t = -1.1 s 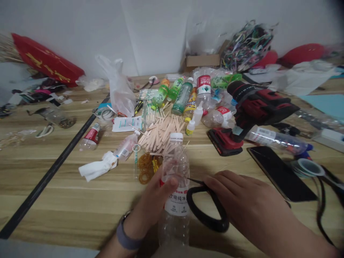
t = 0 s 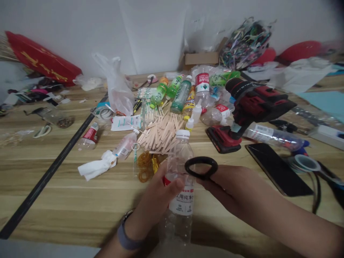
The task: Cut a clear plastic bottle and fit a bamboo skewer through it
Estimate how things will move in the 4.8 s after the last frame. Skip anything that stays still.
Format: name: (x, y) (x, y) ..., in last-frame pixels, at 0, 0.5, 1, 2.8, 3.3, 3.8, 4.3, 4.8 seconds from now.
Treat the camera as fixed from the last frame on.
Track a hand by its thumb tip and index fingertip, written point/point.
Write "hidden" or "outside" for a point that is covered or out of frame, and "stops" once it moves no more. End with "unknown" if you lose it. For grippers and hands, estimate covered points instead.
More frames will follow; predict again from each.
clear water bottle with white cap and white-red label: (179, 193) (163, 189) (170, 189) (176, 196) (176, 194) (177, 191) (178, 191) (180, 195)
black scissors with large loop handles: (203, 177) (215, 177) (206, 178) (205, 160) (208, 168) (219, 185) (220, 191) (215, 187)
left hand: (185, 177)/(184, 159) (156, 160)/(174, 164) (166, 170)/(176, 159) (166, 170)/(185, 173) unknown
right hand: (200, 174)/(197, 181) (230, 177)/(208, 168) (217, 171)/(201, 178) (198, 173)/(190, 170) (225, 180)/(196, 160) (224, 199)/(209, 173) (235, 212)/(214, 178) (224, 203)/(215, 172)

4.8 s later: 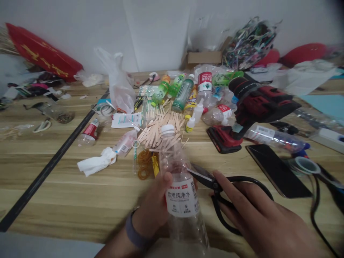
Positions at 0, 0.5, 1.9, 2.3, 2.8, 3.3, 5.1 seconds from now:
black scissors with large loop handles: (216, 186) (214, 184) (216, 177) (217, 178) (227, 183) (227, 184) (222, 178)
left hand: (169, 170)/(188, 174) (170, 167)/(189, 176) (173, 167)/(193, 180) (177, 169)/(196, 181) (170, 164)/(192, 181) (174, 166)/(193, 178) (177, 169)/(189, 172)
right hand: (224, 202)/(216, 171) (228, 194)/(219, 169) (227, 187)/(216, 167) (229, 184)/(217, 167) (236, 193)/(224, 170) (237, 196)/(223, 171) (229, 186)/(218, 166)

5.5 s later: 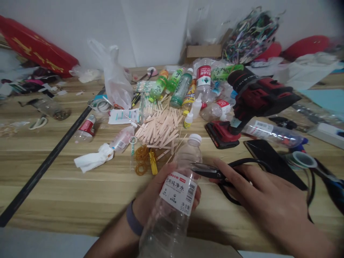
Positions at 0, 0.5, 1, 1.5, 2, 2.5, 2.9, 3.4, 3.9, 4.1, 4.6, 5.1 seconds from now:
clear water bottle with white cap and white-red label: (177, 193) (172, 198) (171, 198) (168, 191) (170, 191) (173, 191) (172, 195) (171, 200) (170, 200) (170, 201) (168, 198) (168, 191)
black scissors with large loop handles: (220, 175) (221, 181) (228, 182) (226, 192) (223, 186) (218, 178) (214, 182) (221, 186) (220, 192) (218, 195) (212, 194) (208, 191)
left hand: (173, 162)/(195, 181) (175, 165)/(198, 190) (173, 166)/(193, 184) (174, 164)/(182, 168) (180, 171)/(182, 173) (188, 173)/(183, 180) (188, 182)/(186, 179) (179, 189)/(189, 181) (175, 186)/(191, 182) (174, 185)/(191, 179) (171, 182)/(188, 173) (170, 177)/(184, 166)
right hand: (229, 179)/(215, 161) (239, 184)/(216, 166) (229, 188)/(213, 171) (227, 198)/(217, 185) (230, 191)/(220, 179) (245, 185)/(224, 189) (226, 168)/(216, 174) (219, 184)/(217, 181) (223, 205)/(208, 189) (219, 210)/(205, 191) (207, 211)/(201, 193) (199, 211)/(199, 192)

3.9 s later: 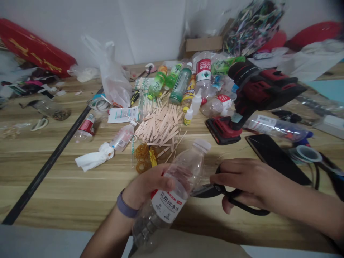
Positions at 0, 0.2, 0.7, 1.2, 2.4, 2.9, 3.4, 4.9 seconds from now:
clear water bottle with white cap and white-red label: (170, 198) (169, 198) (167, 196) (168, 189) (169, 184) (170, 186) (173, 182) (176, 176)
black scissors with large loop handles: (220, 189) (218, 191) (212, 191) (209, 188) (208, 183) (210, 183) (208, 185) (214, 165)
left hand: (174, 184)/(191, 179) (173, 182)/(191, 177) (169, 180)/(187, 170) (169, 175)/(184, 163) (169, 168)/(183, 161) (168, 166)/(185, 161) (173, 166)/(184, 159) (186, 168)/(177, 153)
right hand: (224, 202)/(209, 186) (219, 207)/(206, 187) (207, 208)/(201, 189) (199, 208)/(200, 189) (200, 198)/(200, 186) (206, 193)/(202, 179) (199, 189)/(198, 182) (198, 162)/(197, 158)

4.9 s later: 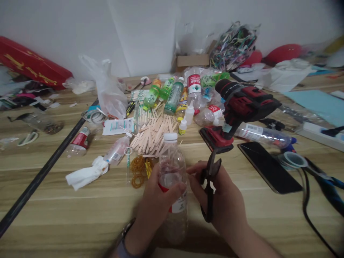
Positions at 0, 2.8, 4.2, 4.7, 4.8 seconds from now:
clear water bottle with white cap and white-red label: (173, 191) (158, 194) (162, 192) (170, 193) (171, 193)
black scissors with large loop handles: (209, 178) (203, 194) hidden (199, 161) (198, 165)
left hand: (182, 181)/(173, 165) (178, 187)/(150, 173) (152, 174)/(171, 163) (162, 171)/(175, 162) (165, 173)/(177, 165)
right hand: (194, 174)/(192, 170) (207, 202)/(200, 186) unknown

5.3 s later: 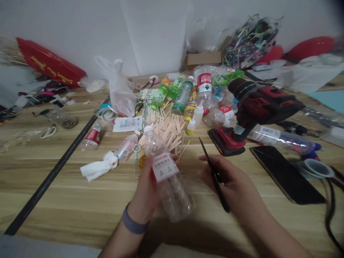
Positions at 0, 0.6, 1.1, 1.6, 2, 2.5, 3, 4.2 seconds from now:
clear water bottle with white cap and white-red label: (167, 172) (155, 159) (151, 157) (152, 155) (154, 151) (153, 145) (151, 143) (151, 148)
black scissors with large loop handles: (212, 168) (206, 185) (196, 191) (197, 186) (193, 190) (192, 196) (190, 190) (189, 191)
left hand: (153, 150)/(167, 155) (136, 143)/(153, 145) (133, 143)/(148, 144) (133, 142)/(151, 142) (150, 142)/(159, 143) (155, 141)/(162, 144) (155, 140)/(160, 143) (157, 144)/(159, 148)
right hand: (201, 171)/(198, 163) (205, 195)/(200, 170) (209, 207)/(194, 186) (234, 211)/(203, 187) (219, 209)/(196, 188) (193, 206)/(181, 210) (191, 196)/(182, 209) (195, 203)/(185, 195)

